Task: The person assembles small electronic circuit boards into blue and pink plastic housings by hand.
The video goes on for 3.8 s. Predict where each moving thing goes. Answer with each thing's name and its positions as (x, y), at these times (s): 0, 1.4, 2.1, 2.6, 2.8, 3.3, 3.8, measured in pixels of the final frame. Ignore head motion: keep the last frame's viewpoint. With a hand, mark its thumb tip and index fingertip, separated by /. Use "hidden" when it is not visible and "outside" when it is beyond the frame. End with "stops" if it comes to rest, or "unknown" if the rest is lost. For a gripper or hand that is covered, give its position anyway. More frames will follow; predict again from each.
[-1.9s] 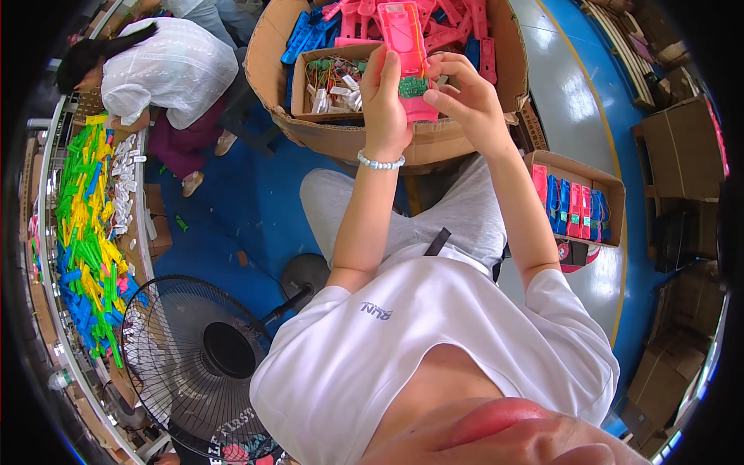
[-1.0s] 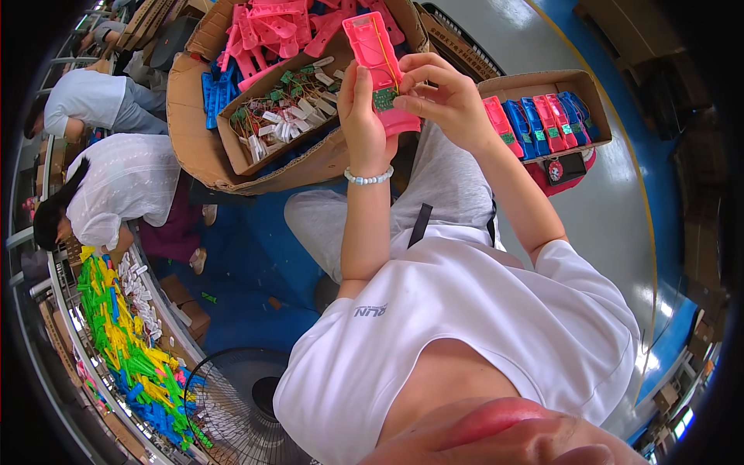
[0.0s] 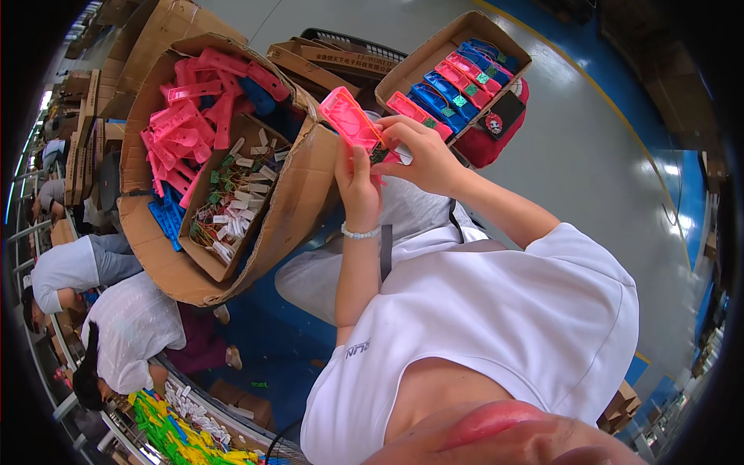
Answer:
pink plastic housing: (358, 128) hidden hidden hidden hidden hidden (429, 135)
green circuit board with wires: (378, 152) hidden hidden hidden hidden hidden (440, 147)
pink plastic housing: hidden (223, 133) (199, 290) (219, 340) (204, 337) (170, 319) (182, 268)
green circuit board with wires: hidden hidden hidden hidden (179, 233) (177, 274) (207, 252)
left hand: (351, 144)/(356, 123) (253, 235)/(246, 232) (195, 283)/(190, 267) (214, 325)/(207, 321) (202, 313)/(193, 317) (180, 288)/(167, 295) (163, 286)/(160, 258)
right hand: (377, 173)/(378, 143) (221, 141)/(224, 129) (225, 254)/(223, 266) (199, 217)/(198, 211) (178, 235)/(174, 235) (178, 255)/(172, 258) (195, 238)/(194, 235)

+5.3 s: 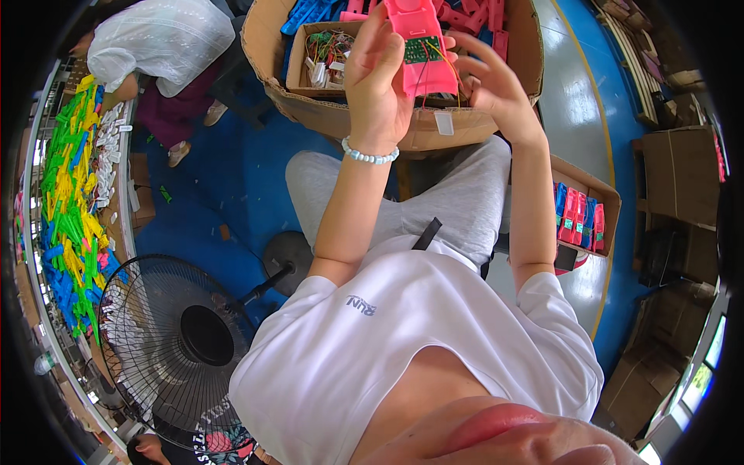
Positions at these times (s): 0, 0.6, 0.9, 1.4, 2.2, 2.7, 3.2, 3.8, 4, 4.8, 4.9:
pink plastic housing: (421, 37) (430, 57) (453, 86) (458, 98) (432, 78) (449, 88) (437, 82) (423, 62) (448, 75) (519, 128) (521, 141)
green circuit board with wires: (423, 50) (429, 91) (445, 124) (444, 138) (419, 115) (422, 118) (425, 122) (422, 86) (444, 97) (514, 146) (515, 160)
left hand: (411, 38)/outside (413, 53)/(423, 24) (437, 81)/(456, 55) (425, 82)/(472, 90) (419, 86)/(403, 67) (439, 115)/(427, 77) (429, 100)/(424, 53) (410, 48)/(414, 23) (435, 57)/(441, 36) (525, 120)/(529, 110) (527, 133)/(532, 122)
right hand: (457, 90)/(452, 46) (504, 39)/(507, 30) (489, 43)/(479, 31) (477, 43)/(479, 22) (458, 77)/(446, 49) (446, 88)/(446, 56) (435, 75)/(436, 46) (433, 99)/(435, 78) (459, 107)/(462, 87) (516, 205)/(522, 199) (521, 212)/(527, 206)

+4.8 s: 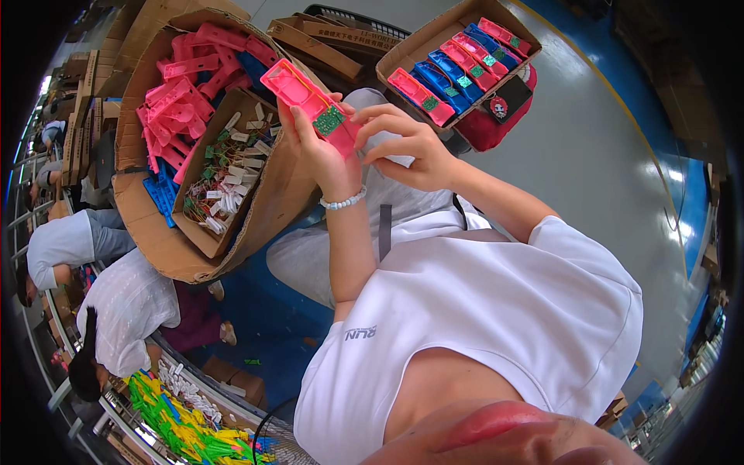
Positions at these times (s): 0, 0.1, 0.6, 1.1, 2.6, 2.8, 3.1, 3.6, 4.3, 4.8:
pink plastic housing: (312, 107) (328, 109) (418, 72) (441, 78) (463, 69) stops
green circuit board with wires: (329, 121) (344, 126) (431, 89) (454, 91) (471, 78) stops
pink plastic housing: hidden hidden hidden hidden hidden hidden hidden hidden (198, 103) (165, 107)
green circuit board with wires: hidden hidden hidden hidden hidden hidden (215, 144) (170, 178) (186, 89) (179, 104)
left hand: (295, 109)/(296, 88) (310, 112)/(311, 90) (397, 131)/(386, 108) (408, 125)/(407, 109) (387, 166)/(368, 143) (344, 206)/(322, 190) (246, 264)/(233, 255) (170, 191)/(165, 183) (187, 91)/(186, 94) (180, 120)/(175, 118)
right hand: (380, 161)/(372, 157) (393, 157)/(387, 151) (429, 108)/(439, 91) (452, 101)/(457, 83) (220, 130)/(217, 128) (218, 138)/(210, 142) (208, 145)/(202, 145) (174, 167)/(170, 170) (191, 81)/(189, 80) (176, 92)/(178, 91)

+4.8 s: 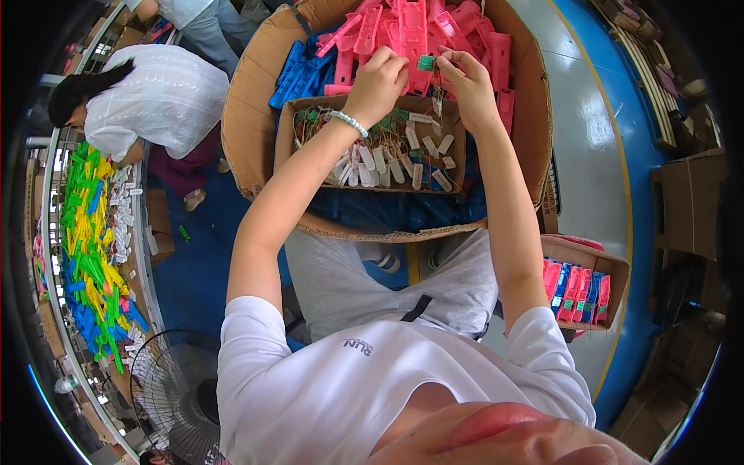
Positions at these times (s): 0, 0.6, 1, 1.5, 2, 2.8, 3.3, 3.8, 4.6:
pink plastic housing: (413, 44) (350, 63) (328, 96) (323, 155) (338, 150) (303, 114) (339, 114) (340, 121) (327, 145)
green circuit board with wires: (427, 64) (361, 82) (333, 130) (330, 184) (344, 177) (319, 124) (339, 145) (344, 149) (346, 158)
left hand: (406, 71)/(406, 63) (332, 75)/(340, 45) (311, 124)/(310, 94) (305, 173)/(298, 142) (308, 176)/(296, 133) (277, 115)/(276, 67) (328, 117)/(327, 81) (317, 122)/(325, 79) (305, 151)/(306, 95)
right hand: (441, 55)/(439, 54) (374, 73)/(369, 72) (349, 112)/(354, 105) (348, 178)/(361, 152) (367, 159)/(376, 145) (391, 170)/(393, 146) (477, 118)/(476, 106) (407, 170)/(402, 148) (371, 184)/(379, 176)

